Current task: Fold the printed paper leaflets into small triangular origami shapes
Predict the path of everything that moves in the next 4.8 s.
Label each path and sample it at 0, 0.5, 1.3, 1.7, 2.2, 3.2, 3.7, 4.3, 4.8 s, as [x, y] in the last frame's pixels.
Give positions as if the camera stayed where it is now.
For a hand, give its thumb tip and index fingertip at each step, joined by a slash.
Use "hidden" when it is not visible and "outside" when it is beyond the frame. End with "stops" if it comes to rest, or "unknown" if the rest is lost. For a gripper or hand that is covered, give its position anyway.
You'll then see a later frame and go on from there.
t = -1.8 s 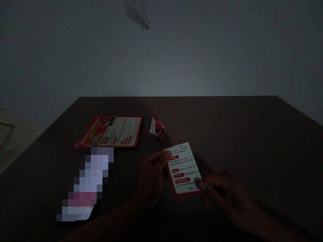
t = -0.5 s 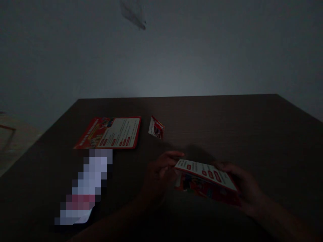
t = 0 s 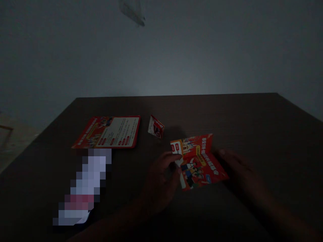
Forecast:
red and white leaflet being folded: [198, 163] [191, 153] [193, 162] [192, 158] [195, 159] [196, 158] [196, 157] [196, 156] [195, 154]
left hand: [178, 169]/[182, 158] [173, 171]/[184, 158] [173, 177]/[183, 164] [175, 178]/[183, 164] [174, 176]/[184, 162] [194, 197]/[194, 173] [194, 195]/[192, 170] [195, 196]/[191, 168] [196, 196]/[192, 169]
right hand: [216, 152]/[209, 154] [201, 179]/[197, 169] [194, 182]/[186, 174] [197, 179]/[190, 178] [200, 166]/[199, 173] [200, 161]/[200, 168] [203, 161]/[201, 166] stops

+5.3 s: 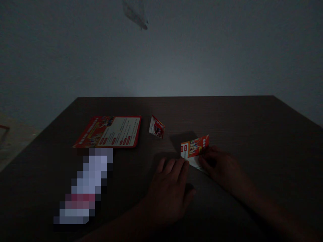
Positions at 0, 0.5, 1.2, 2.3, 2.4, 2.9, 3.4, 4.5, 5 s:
left hand: [196, 190]/[191, 165] [192, 187]/[187, 165] [191, 183]/[187, 165] [192, 183]/[186, 164] [192, 182]/[186, 164] [192, 183]/[188, 164] [193, 184]/[189, 166] [195, 188]/[192, 167] [195, 188]/[194, 169]

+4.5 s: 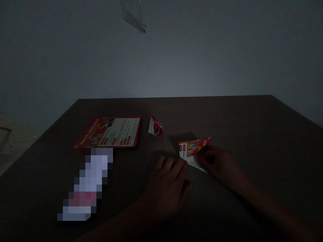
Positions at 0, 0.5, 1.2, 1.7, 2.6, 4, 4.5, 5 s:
red and white leaflet being folded: [193, 153] [193, 153] [193, 153] [193, 153] [194, 154] [198, 163] [195, 160] [196, 165]
left hand: [191, 185]/[189, 165] [192, 185]/[191, 167] [192, 185]/[193, 168] [192, 186]/[198, 170] [192, 185]/[191, 167] [187, 180]/[190, 169] [174, 161]/[171, 156] [173, 163]/[171, 153]
right hand: [200, 156]/[201, 165] [200, 157]/[202, 166] [199, 156]/[201, 165] [198, 157]/[200, 165] [201, 166]/[206, 169] [206, 155]/[205, 153] [204, 156]/[204, 155] [204, 159]/[205, 158]

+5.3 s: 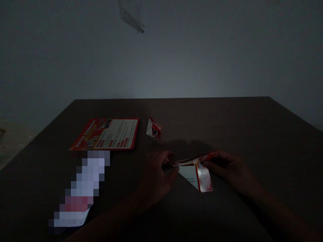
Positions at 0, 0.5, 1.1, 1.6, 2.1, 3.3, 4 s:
red and white leaflet being folded: [197, 171] [196, 171] [194, 178] [195, 183] [193, 180] [189, 185] [188, 181]
left hand: [174, 169]/[174, 159] [172, 173]/[181, 165] [179, 170]/[178, 161] [178, 174]/[181, 170] [178, 177]/[182, 173] [175, 203]/[176, 195] [176, 195]/[170, 195]
right hand: [204, 163]/[203, 161] [209, 166]/[207, 163] [214, 176]/[208, 172] [206, 184]/[200, 176] [201, 179]/[192, 173] [199, 204]/[191, 198] [197, 197]/[192, 196]

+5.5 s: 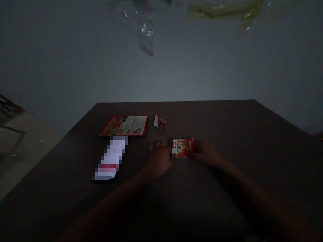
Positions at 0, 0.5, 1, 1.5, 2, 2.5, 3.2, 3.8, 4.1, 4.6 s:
left hand: [175, 155]/[170, 157] [175, 155]/[171, 156] [175, 154]/[171, 156] [174, 155]/[170, 156] [174, 155]/[170, 157] [172, 156]/[169, 156] [168, 153]/[168, 154] [167, 152]/[168, 153] [167, 151]/[167, 151] [171, 149]/[170, 145]
right hand: [187, 151]/[192, 154] [186, 158]/[185, 150] [179, 165]/[177, 160] [188, 164]/[185, 159] [197, 161]/[196, 158] [185, 167]/[181, 159] [185, 165]/[180, 157] stops

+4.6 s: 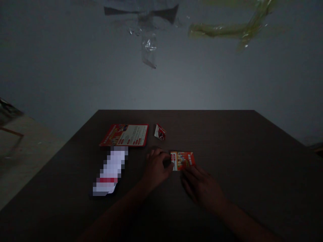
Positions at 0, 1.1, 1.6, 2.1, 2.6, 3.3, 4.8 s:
left hand: [172, 164]/[171, 159] [174, 169]/[176, 167] [175, 164]/[175, 165] [171, 163]/[171, 164] [171, 170]/[172, 170] [172, 169]/[174, 169] [185, 191]/[186, 177]
right hand: [185, 180]/[180, 172] [182, 171]/[178, 170] [183, 177]/[178, 176] [182, 176]/[178, 175] [182, 173]/[178, 173] [183, 167]/[183, 171] [184, 160]/[183, 164]

